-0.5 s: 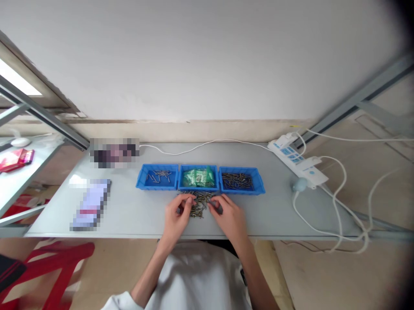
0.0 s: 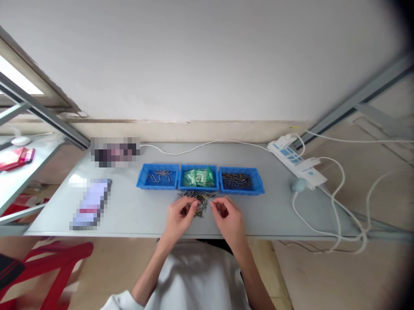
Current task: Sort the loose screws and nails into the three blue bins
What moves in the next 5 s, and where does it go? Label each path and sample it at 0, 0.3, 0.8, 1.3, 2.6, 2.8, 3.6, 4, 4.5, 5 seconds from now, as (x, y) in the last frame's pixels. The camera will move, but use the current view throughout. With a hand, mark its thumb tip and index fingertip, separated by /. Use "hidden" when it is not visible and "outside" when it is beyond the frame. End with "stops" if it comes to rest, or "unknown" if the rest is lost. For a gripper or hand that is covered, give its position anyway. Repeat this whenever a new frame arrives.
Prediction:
right hand: (213, 203)/(213, 207) (204, 207)/(202, 208) (209, 205)/(205, 208) (208, 205)/(205, 208) (208, 205)/(204, 204) (236, 185)/(234, 183) (212, 207)/(209, 206) (213, 209)/(212, 211) (205, 207)/(202, 205) (209, 207)/(205, 204)

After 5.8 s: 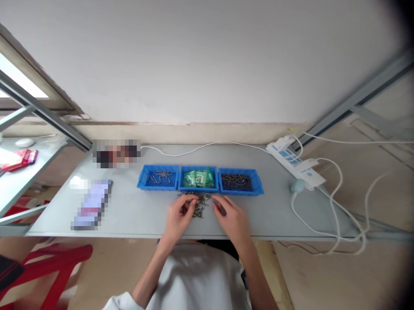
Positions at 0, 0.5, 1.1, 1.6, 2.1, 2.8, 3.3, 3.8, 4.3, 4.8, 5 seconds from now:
left hand: (195, 201)/(198, 201) (200, 205)/(204, 204) (196, 205)/(199, 204) (197, 205)/(198, 207) (197, 207)/(199, 208) (195, 201)/(198, 202) (197, 204)/(200, 200) (198, 207)/(204, 203) (198, 205)/(203, 201) (199, 205)/(204, 203) (199, 207)/(202, 208)
right hand: (217, 202)/(213, 199) (212, 205)/(209, 207) (207, 207)/(203, 202) (208, 206)/(205, 207) (205, 208)/(202, 207) (210, 199)/(208, 198) (209, 204)/(207, 205) (206, 208)/(201, 209) (212, 206)/(206, 204) (207, 207)/(204, 204) (204, 208)/(201, 206)

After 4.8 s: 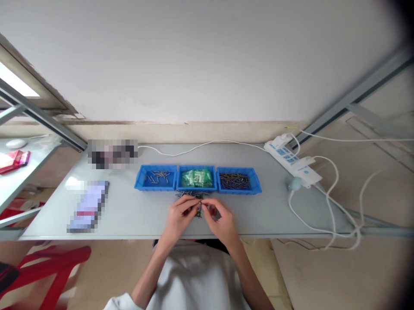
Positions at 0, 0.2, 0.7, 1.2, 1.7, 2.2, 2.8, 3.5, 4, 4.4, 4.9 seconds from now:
silver metal screw: hidden hidden hidden hidden (205, 201) (200, 202) (183, 191) hidden hidden hidden hidden
left hand: (197, 205)/(202, 203) (197, 206)/(201, 207) (195, 202)/(199, 202) (192, 199)/(196, 200) (199, 207)/(204, 201) (196, 203)/(200, 202) (182, 198)/(180, 191) (198, 204)/(204, 196) (197, 203)/(200, 203) stops
right hand: (206, 206)/(202, 204) (203, 208)/(199, 205) (232, 186)/(232, 181) (209, 200)/(207, 197) (208, 203)/(207, 204) (205, 204)/(202, 201) (216, 200)/(213, 199) (213, 203)/(211, 203) (206, 206)/(203, 202) (205, 206)/(203, 206) (202, 207)/(200, 204)

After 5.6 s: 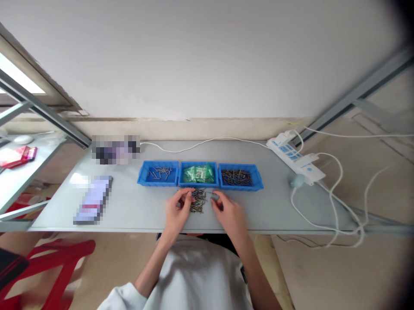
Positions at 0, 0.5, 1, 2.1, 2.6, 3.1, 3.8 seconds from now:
dark metal screw: (213, 193) (208, 195) (204, 195) hidden hidden hidden hidden
left hand: (190, 193)/(193, 191) (200, 201)/(207, 199) (199, 199)/(202, 199) (192, 194)/(196, 193) (198, 198)/(200, 197) stops
right hand: (215, 200)/(212, 196) (212, 199)/(210, 199) (208, 200)/(205, 197) stops

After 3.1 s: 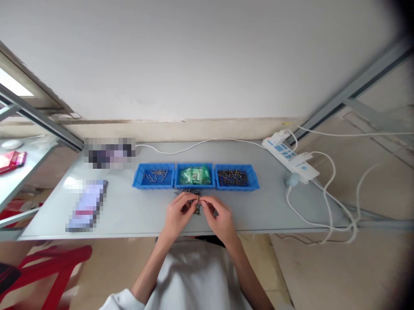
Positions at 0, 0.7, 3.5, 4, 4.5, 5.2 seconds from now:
left hand: (195, 201)/(198, 200) (196, 202)/(199, 201) (189, 195)/(192, 196) (189, 195)/(191, 196) (188, 194)/(190, 195) (198, 201)/(197, 207)

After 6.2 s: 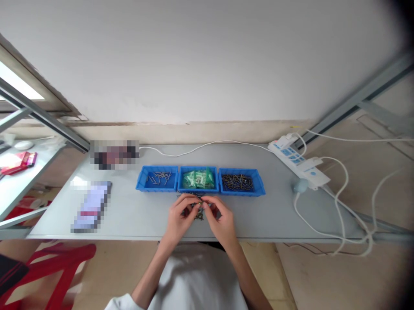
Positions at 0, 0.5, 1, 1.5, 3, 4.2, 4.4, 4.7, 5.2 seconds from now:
dark metal screw: (201, 200) (203, 201) (239, 180) hidden hidden hidden hidden hidden hidden
left hand: (198, 204)/(200, 205) (199, 205)/(202, 206) (192, 200)/(195, 199) (188, 199)/(191, 198) (199, 206)/(202, 206) (182, 197)/(185, 197) (187, 198)/(190, 199) (197, 204)/(199, 200) (196, 205)/(199, 204)
right hand: (206, 204)/(202, 200) (207, 206)/(204, 203) (240, 185)/(239, 180) (206, 208)/(202, 205) (204, 209)/(201, 207) (197, 207)/(197, 211) (203, 203)/(202, 206) (203, 205)/(201, 206) (204, 204)/(200, 200)

